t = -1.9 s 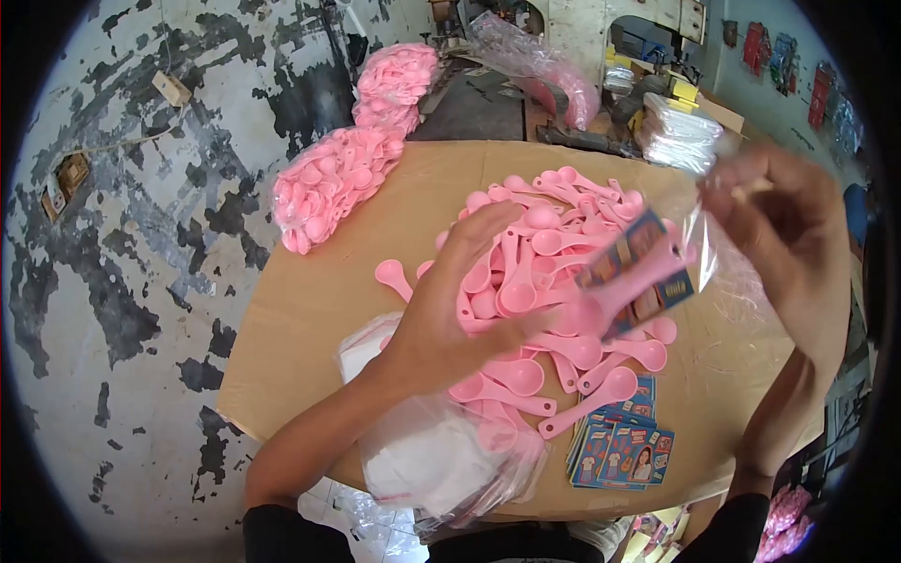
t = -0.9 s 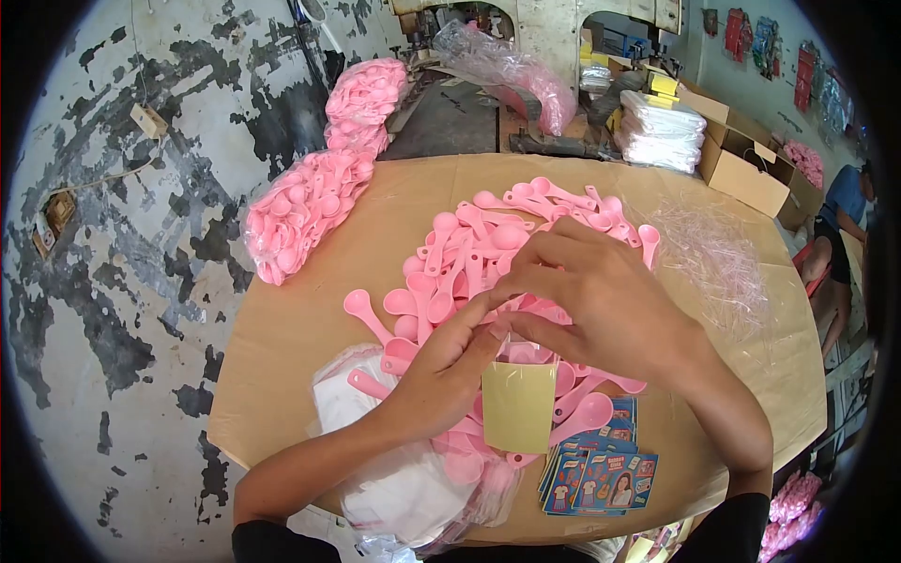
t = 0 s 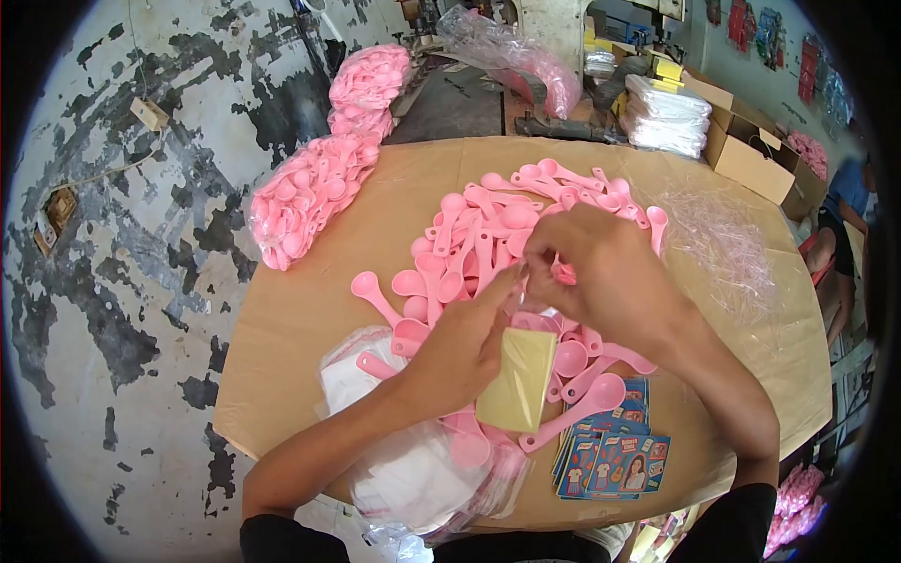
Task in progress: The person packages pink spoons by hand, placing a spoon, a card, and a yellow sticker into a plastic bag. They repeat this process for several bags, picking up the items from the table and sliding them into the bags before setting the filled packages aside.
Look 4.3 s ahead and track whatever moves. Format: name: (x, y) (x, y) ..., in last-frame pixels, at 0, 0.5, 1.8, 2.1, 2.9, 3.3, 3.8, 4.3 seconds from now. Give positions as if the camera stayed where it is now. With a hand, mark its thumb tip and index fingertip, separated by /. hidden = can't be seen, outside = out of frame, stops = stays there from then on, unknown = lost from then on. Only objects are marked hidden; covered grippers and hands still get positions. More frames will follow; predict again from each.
clear bag with pink spoon and card: (518, 363) (535, 325) (520, 329) (520, 333) (760, 433) hidden hidden hidden
clear plastic bag: hidden hidden hidden hidden hidden hidden (382, 417) (426, 408)
left hand: (505, 306)/(524, 276) (507, 275)/(528, 268) (495, 280)/(516, 274) (488, 284)/(507, 283) (320, 240)/(327, 185) (367, 512)/(366, 468) (407, 516)/(408, 493) (422, 511)/(416, 482)
right hand: (540, 270)/(551, 259) (721, 175)/(717, 165) (567, 285)/(541, 281) (572, 287)/(552, 290) (767, 413)/(749, 385) (509, 484)/(519, 454) (456, 436)/(471, 423) (493, 388)/(489, 377)

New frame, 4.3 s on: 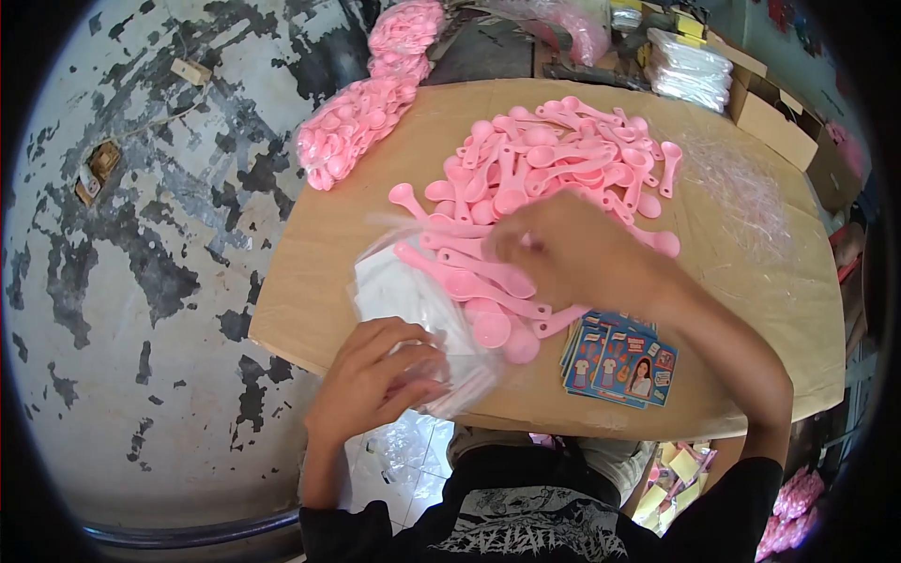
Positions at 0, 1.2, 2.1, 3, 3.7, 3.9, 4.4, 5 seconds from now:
clear plastic bag: (443, 267) (484, 172) (481, 163) (359, 113) (425, 132) (428, 132) (447, 128) (587, 116)
blue picture card with yellow back: hidden (605, 198) (497, 172) (333, 117) (399, 141) (401, 140) (415, 144) (577, 128)
pink plastic spoon: (412, 205) (412, 205) (412, 205) (403, 189) (480, 148) (496, 145) (504, 129) (597, 135)
left hand: (434, 391)/(430, 356) (502, 165)/(509, 157) (459, 135)/(477, 122) (356, 112)/(347, 82) (442, 141)/(425, 106) (439, 137)/(418, 106) (443, 151)/(415, 119) (470, 143)/(449, 102)
right hand: (501, 247)/(501, 246) (611, 198)/(599, 196) (520, 176)/(519, 185) (422, 192)/(427, 186) (515, 124)/(517, 135) (521, 133)/(534, 132) (544, 110)/(540, 117) (615, 75)/(630, 81)

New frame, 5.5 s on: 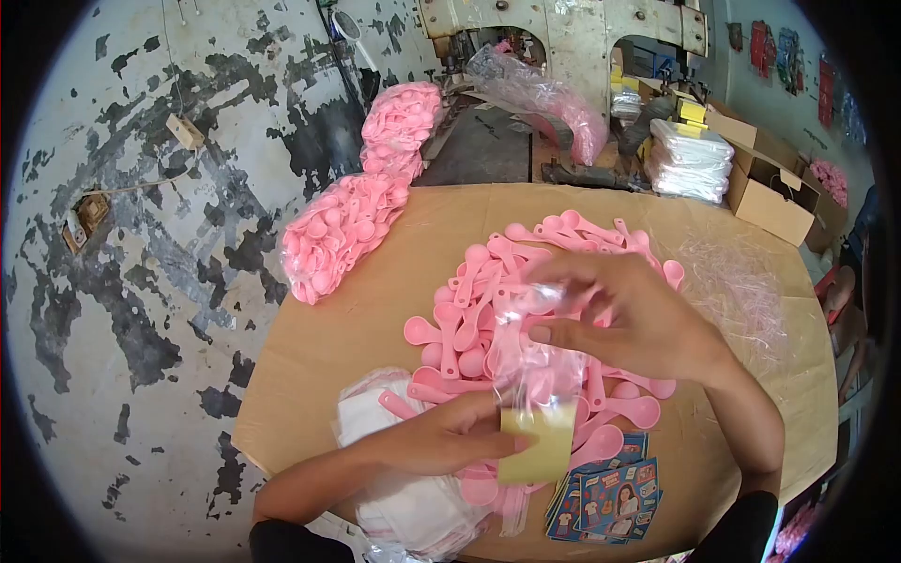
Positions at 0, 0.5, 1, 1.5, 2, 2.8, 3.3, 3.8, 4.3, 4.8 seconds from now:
clear plastic bag: (536, 401) (518, 429) (508, 451) (511, 406) (508, 382) (512, 382) (504, 388) (495, 398) (493, 397) (707, 535)
blue picture card with yellow back: (536, 442) (515, 449) (503, 470) (510, 436) (510, 406) (513, 410) (503, 400) (495, 409) (492, 409) (708, 542)
pink plastic spoon: (539, 390) (525, 399) (523, 421) (514, 395) (507, 359) (511, 369) (517, 353) (506, 359) (499, 366) hidden
left hand: (531, 435)/(553, 404) (506, 363)/(523, 329) (511, 394)/(526, 364) (488, 365)/(495, 312) (473, 332)/(502, 322) (481, 340)/(513, 325) (478, 350)/(500, 337) (476, 356)/(488, 362) (486, 397)/(488, 364) (386, 475)/(393, 444)
right hand: (545, 325)/(535, 282) (524, 353)/(526, 337) (536, 365)/(541, 349) (608, 272)/(616, 268) (721, 183)/(704, 165) (538, 349)/(518, 338) (565, 343)/(535, 346) (560, 361)/(530, 366) (541, 370)/(518, 338) (721, 447)/(712, 423)

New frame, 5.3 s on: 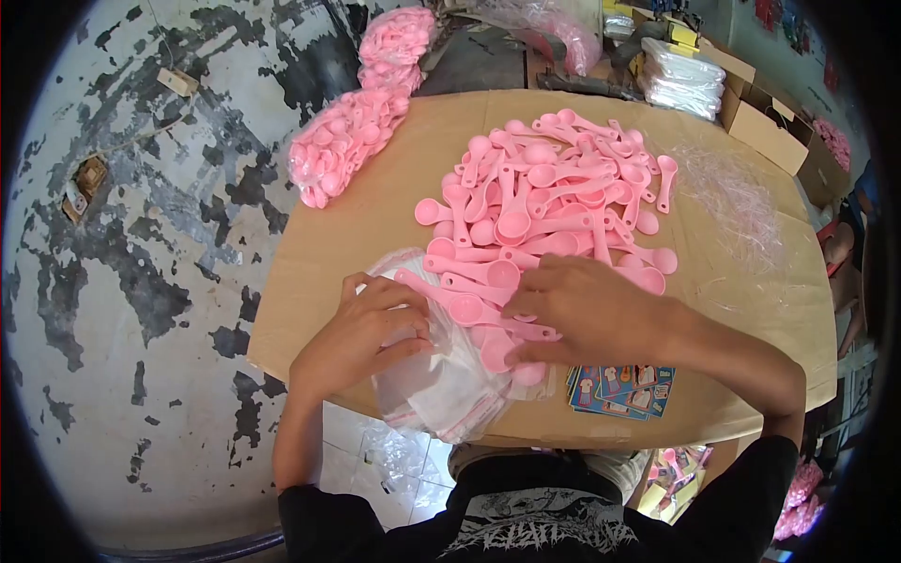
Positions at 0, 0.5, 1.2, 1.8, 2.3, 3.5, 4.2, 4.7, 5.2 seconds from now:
clear plastic bag: (450, 331) (529, 254) (490, 213) (488, 203) (487, 202) (455, 208) (441, 175) (465, 186) (451, 172)
blue picture card with yellow back: hidden hidden (631, 336) (628, 325) (595, 228) (507, 222) (407, 175) (430, 182) (407, 173)
pink plastic spoon: hidden hidden hidden hidden hidden hidden (481, 298) (486, 313) (569, 169)
left hand: (423, 347)/(422, 335) (517, 383)/(526, 333) (516, 206)/(533, 210) (517, 210)/(528, 206) (517, 206)/(527, 198) (502, 197)/(523, 160) (482, 196)/(450, 138) (497, 193)/(479, 155) (453, 170)/(437, 134)
right hand: (528, 346)/(530, 317) (571, 272)/(580, 264) (642, 340)/(638, 299) (637, 329)/(633, 311) (601, 234)/(586, 225) (549, 231)/(538, 232) (555, 199)/(536, 220) (526, 328)/(522, 305) (610, 187)/(598, 179)

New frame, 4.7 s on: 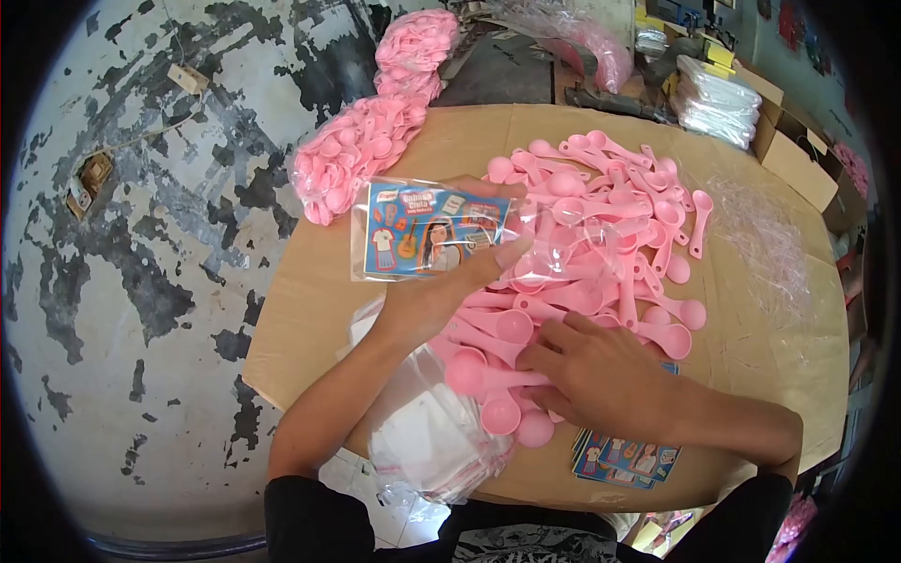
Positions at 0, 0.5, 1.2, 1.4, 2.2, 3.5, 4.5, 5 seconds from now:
clear plastic bag: (479, 235) (463, 213) (473, 207) (474, 207) (466, 232) (656, 371) (578, 377) (562, 385)
blue picture card with yellow back: (435, 231) (409, 214) (412, 217) (407, 214) (426, 232) (672, 374) (577, 399) (561, 406)
pink plastic spoon: (493, 374) (608, 225) (614, 168) (633, 184) (562, 227) (627, 348) (602, 339) (583, 348)
left hand: (517, 248)/(498, 196) (466, 213)/(449, 164) (471, 213)/(446, 160) (467, 214)/(441, 156) (508, 253)/(472, 169) (569, 334)/(581, 254) (566, 303)/(580, 277) (554, 330)/(565, 316)
right hand: (536, 392)/(535, 366) (651, 245)/(637, 232) (667, 164)/(651, 197) (681, 166)/(670, 196) (609, 248)/(597, 236) (650, 372)/(646, 328) (598, 287)/(593, 262) (591, 301)/(596, 286)

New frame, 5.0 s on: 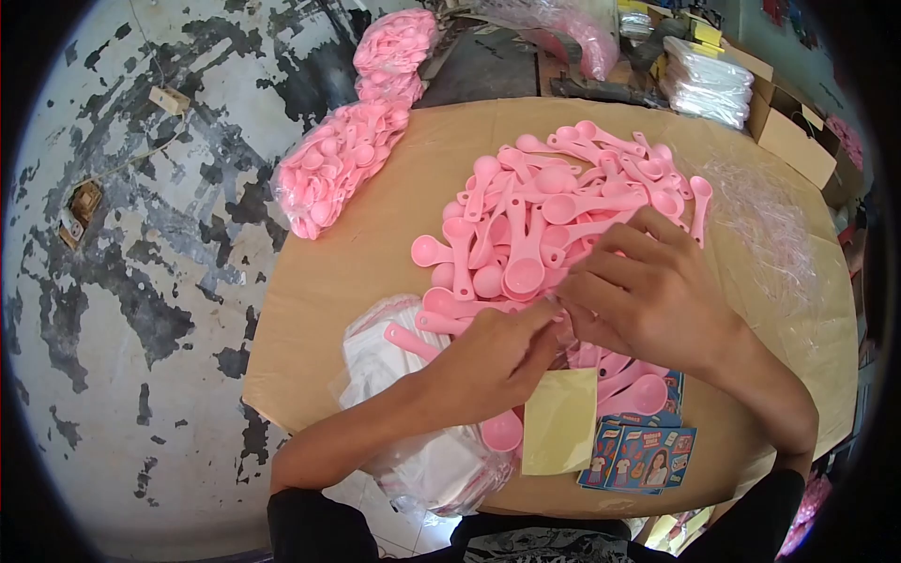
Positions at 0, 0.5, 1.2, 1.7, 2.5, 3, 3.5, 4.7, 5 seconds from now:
clear plastic bag: (560, 398) (566, 346) (542, 346) (551, 350) (562, 345) (563, 342) (720, 516) hidden hidden
blue picture card with yellow back: (559, 421) (572, 373) (543, 378) (551, 366) (561, 359) (561, 356) (721, 524) hidden hidden
pink plastic spoon: (580, 360) (588, 307) (568, 318) (572, 294) (590, 302) (589, 292) hidden hidden hidden
clear plastic bag: hidden hidden hidden hidden hidden hidden hidden (460, 313) (476, 225)
left hand: (549, 340)/(561, 324) (528, 278)/(550, 254) (515, 264)/(538, 241) (534, 288)/(550, 254) (519, 307)/(545, 302) (551, 316)/(541, 294) (83, 390)/(57, 310) (498, 383)/(518, 327) (491, 235)/(510, 208)
right hand: (587, 308)/(591, 292) (735, 170)/(722, 158) (573, 313)/(565, 289) (592, 286)/(570, 268) (638, 305)/(603, 310) (629, 298)/(606, 238) (715, 417)/(705, 385) (556, 420)/(555, 366) (648, 449)/(656, 402)

